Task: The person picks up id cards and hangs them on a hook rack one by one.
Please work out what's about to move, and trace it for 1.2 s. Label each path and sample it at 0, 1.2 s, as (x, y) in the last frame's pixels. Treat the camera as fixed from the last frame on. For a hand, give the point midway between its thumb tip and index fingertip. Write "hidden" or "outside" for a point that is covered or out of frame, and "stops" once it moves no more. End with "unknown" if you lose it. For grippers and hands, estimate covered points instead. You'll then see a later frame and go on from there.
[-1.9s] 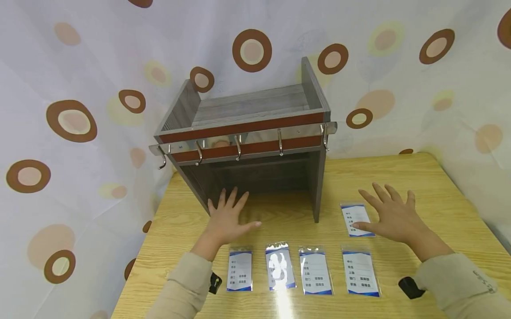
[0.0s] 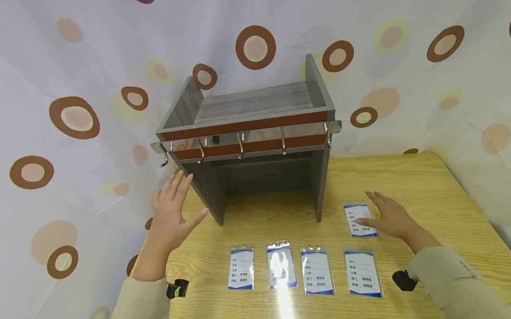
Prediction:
left hand: (208, 190) (183, 146)

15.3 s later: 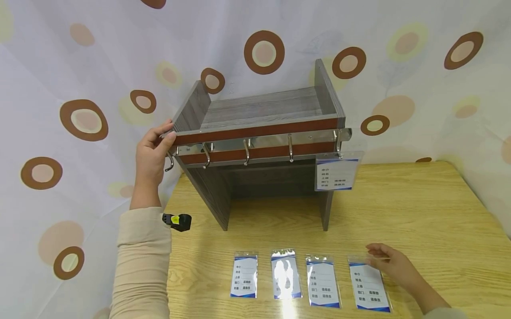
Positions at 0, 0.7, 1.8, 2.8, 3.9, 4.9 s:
blue and white ID card in clear sleeve: (369, 285) (369, 285) (370, 286) (366, 280) (354, 257) (333, 240)
right hand: (367, 248) (366, 254) (367, 263) (370, 255) (359, 230) (341, 213)

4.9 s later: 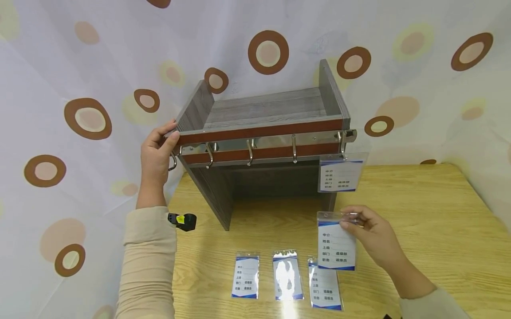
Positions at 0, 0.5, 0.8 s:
blue and white ID card in clear sleeve: (337, 242) (319, 225) (308, 214)
right hand: (344, 215) (328, 198) (317, 189)

